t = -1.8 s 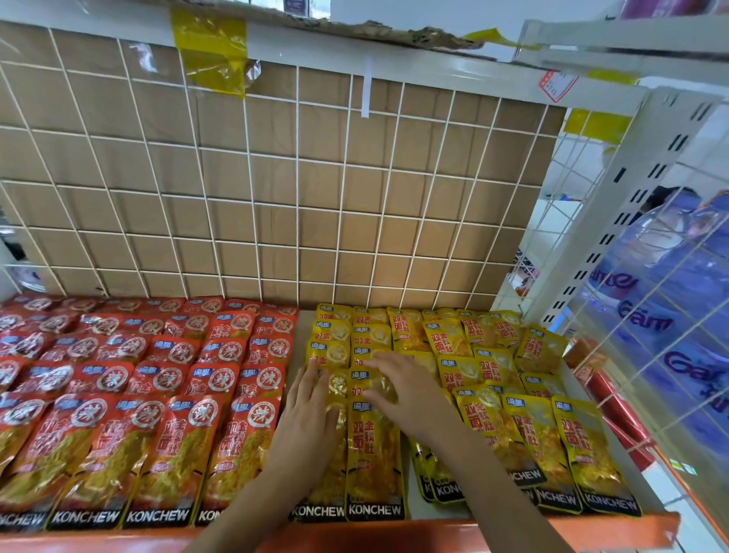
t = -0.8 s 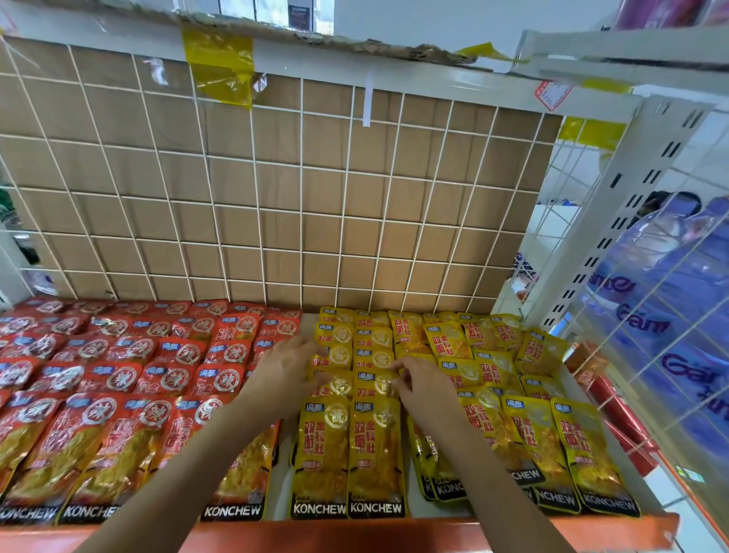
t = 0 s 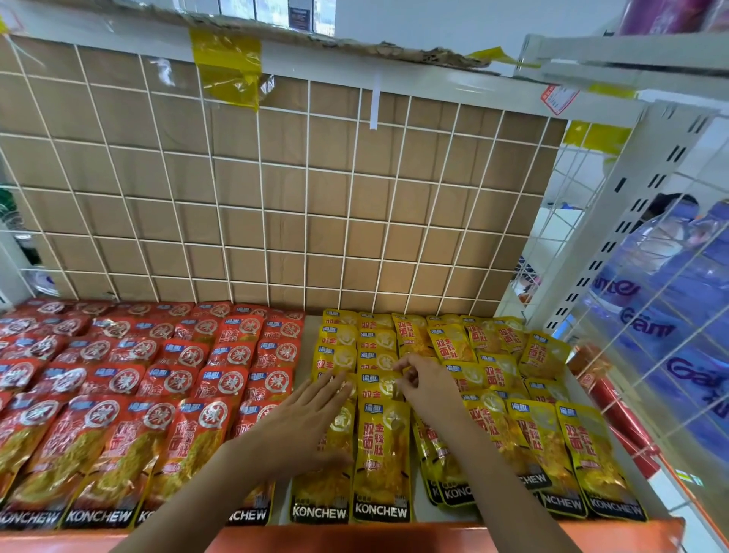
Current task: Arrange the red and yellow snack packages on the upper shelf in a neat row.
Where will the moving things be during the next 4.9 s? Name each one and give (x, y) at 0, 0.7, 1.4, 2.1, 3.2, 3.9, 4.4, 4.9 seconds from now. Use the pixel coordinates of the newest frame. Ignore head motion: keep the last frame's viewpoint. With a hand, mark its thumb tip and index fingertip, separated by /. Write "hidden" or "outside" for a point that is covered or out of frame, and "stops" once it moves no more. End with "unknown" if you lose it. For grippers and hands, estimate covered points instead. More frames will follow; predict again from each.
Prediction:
yellow KONCHEW snack packet: (425, 374) (425, 374) (425, 374) (425, 374) (425, 374) (422, 377) (422, 365) (421, 351)
left hand: (357, 458)/(356, 372) (330, 371)/(335, 351) (331, 387)/(317, 352) (334, 387)/(321, 352) (408, 343)/(403, 321) (411, 339)/(407, 311) (410, 337)/(409, 311) (390, 317)/(400, 311)
right hand: (396, 374)/(391, 364) (376, 388)/(389, 392) (357, 396)/(390, 342) (360, 392)/(393, 344) (440, 371)/(436, 349) (423, 374)/(428, 356) (422, 349)/(419, 341) (426, 328)/(420, 327)

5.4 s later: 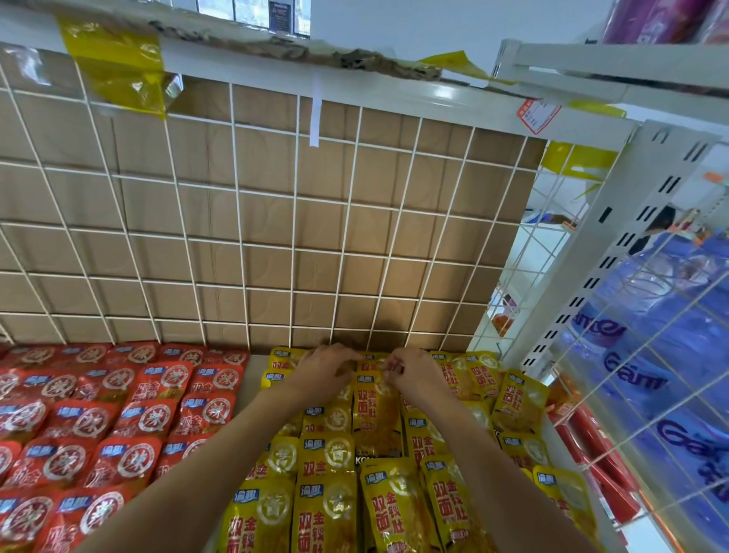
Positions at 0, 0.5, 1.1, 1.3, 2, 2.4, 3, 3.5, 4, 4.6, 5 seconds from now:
yellow KONCHEW snack packet: (377, 415) (381, 420) (398, 433) stops
yellow KONCHEW snack packet: (399, 517) (399, 517) (406, 538) (406, 538) (417, 511) (481, 492) (487, 528) (486, 524) (489, 522) stops
yellow KONCHEW snack packet: hidden hidden hidden hidden outside (393, 540) (394, 524) (382, 458) (381, 463) stops
left hand: (354, 367)/(366, 350) (345, 359)/(360, 349) (348, 386)/(365, 361) (353, 384)/(369, 359) (386, 421)/(401, 423) (396, 496)/(391, 443) (388, 447)/(404, 438) (379, 388)/(390, 389) (369, 399)/(370, 390) (378, 424)/(372, 397) (386, 442)/(390, 401)
right hand: (386, 371)/(382, 368) (401, 364)/(400, 362) (382, 488)/(393, 442) (386, 478)/(395, 449) (418, 431)/(422, 438) (481, 420)/(481, 429) (475, 444)/(480, 452) (469, 438)/(471, 444) (448, 442)/(461, 432) (446, 450)/(461, 420) (449, 449)/(458, 431)

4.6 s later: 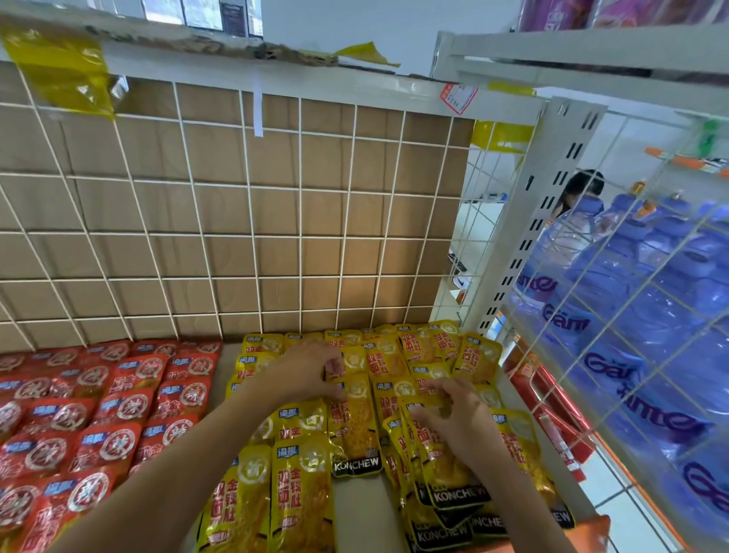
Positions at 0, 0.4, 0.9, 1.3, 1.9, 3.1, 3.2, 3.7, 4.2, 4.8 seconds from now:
yellow KONCHEW snack packet: (443, 452) (442, 450) (442, 451) (414, 441) (357, 455) (354, 414) stops
yellow KONCHEW snack packet: (353, 424) (353, 426) (352, 421) (351, 418) hidden (350, 384) stops
yellow KONCHEW snack packet: hidden hidden hidden hidden hidden (434, 453) (432, 453) (397, 446) (360, 487) (362, 496)
left hand: (349, 392)/(342, 369) (357, 406)/(359, 371) (348, 377)/(357, 368) (348, 370)/(355, 363) (343, 364)/(360, 362) (432, 428)/(413, 381) (433, 424)/(416, 384) (387, 389)/(387, 386) (350, 428)/(349, 422) (356, 440)/(343, 393)
right hand: (409, 404)/(422, 378) (412, 403)/(420, 388) (414, 402)/(418, 389) (404, 368)/(395, 370) (347, 390)/(337, 382) (450, 406)/(448, 392) (451, 408)/(450, 392) (443, 408)/(442, 392) (396, 428)/(394, 400) (390, 432)/(388, 405)

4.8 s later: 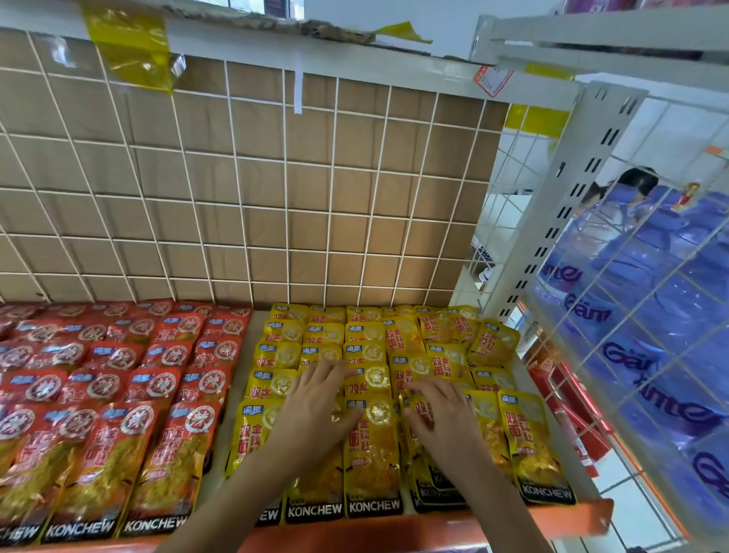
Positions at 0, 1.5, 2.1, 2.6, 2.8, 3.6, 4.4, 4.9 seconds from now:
left hand: (370, 402)/(360, 361) (372, 372)/(357, 325) (374, 374)/(363, 328) (381, 369)/(363, 329) (380, 351)/(371, 318) (392, 353)/(381, 317) (375, 339)/(376, 311) (370, 322)/(373, 319)
right hand: (403, 400)/(403, 376) (358, 404)/(362, 348) (354, 404)/(364, 350) (370, 372)/(377, 339) (408, 340)/(410, 320) (389, 332)/(396, 312) stops

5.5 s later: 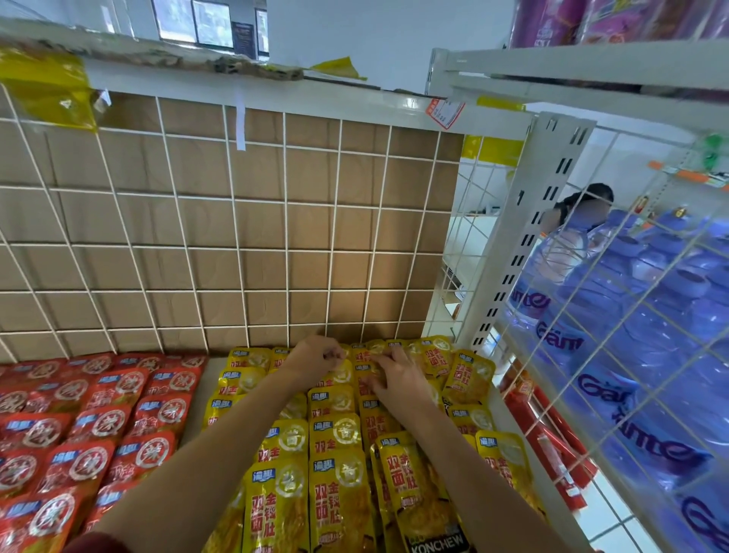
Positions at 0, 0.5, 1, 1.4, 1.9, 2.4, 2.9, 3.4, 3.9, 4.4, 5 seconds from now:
yellow KONCHEW snack packet: (377, 418) (377, 418) (377, 418) (385, 419) (387, 416) (382, 412) (382, 409) (379, 413) (378, 398) stops
yellow KONCHEW snack packet: (416, 495) (416, 495) (420, 497) (420, 499) (419, 498) (417, 497) (419, 495) (468, 469) (477, 469) (464, 479) (466, 469)
yellow KONCHEW snack packet: hidden hidden hidden hidden hidden hidden hidden (403, 509) (403, 509) (403, 517) (397, 482)
left hand: (338, 357)/(342, 356) (338, 360)/(347, 356) (380, 401)/(375, 381) (380, 407)/(374, 380) (379, 394)/(378, 385) (373, 378)/(373, 377) (368, 382)/(375, 378) (366, 377)/(372, 375) (371, 377)/(377, 369) (401, 468)/(401, 433) (394, 416)/(402, 415)
right hand: (363, 371)/(370, 349) (369, 367)/(373, 348) (400, 423)/(406, 405) (377, 475)/(406, 419) (379, 474)/(405, 417) (377, 471)/(398, 423) (379, 460)/(393, 417) (439, 427)/(444, 399) (450, 429)/(449, 404) (427, 451)/(437, 418) (425, 451)/(435, 404)

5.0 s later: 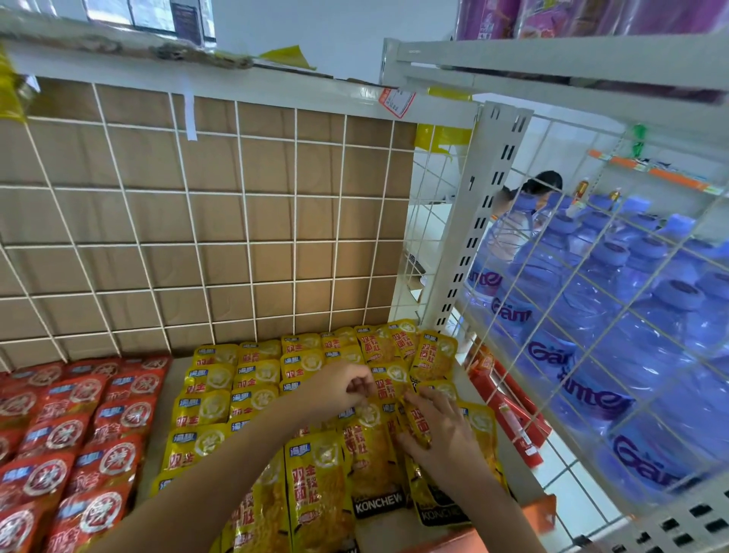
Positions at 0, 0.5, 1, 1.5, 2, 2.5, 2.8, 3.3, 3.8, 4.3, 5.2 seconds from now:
yellow KONCHEW snack packet: (435, 440) (430, 444) (430, 444) (430, 439) (367, 463) (368, 467) (368, 473) (369, 481) (369, 483) (376, 489) (376, 489)
yellow KONCHEW snack packet: (371, 458) (366, 450) (366, 451) (365, 441) (356, 404) stops
left hand: (366, 398)/(373, 395) (348, 371)/(351, 372) (358, 401)/(352, 392) (352, 390)/(349, 386) (331, 361)/(342, 350) (342, 376)/(352, 353) (350, 381)/(354, 364) (336, 392)/(342, 361) (319, 488)/(325, 402) (328, 473)/(334, 395) (345, 420)/(318, 375)
right hand: (396, 426)/(403, 382) (395, 426)/(401, 383) (399, 426)/(407, 395) (405, 422)/(419, 396) (331, 480)/(351, 435) (351, 492)/(350, 441) (346, 494)/(352, 442) (348, 501)/(352, 448) (375, 437)/(362, 409) (359, 429)/(355, 389) (357, 414)/(355, 367)

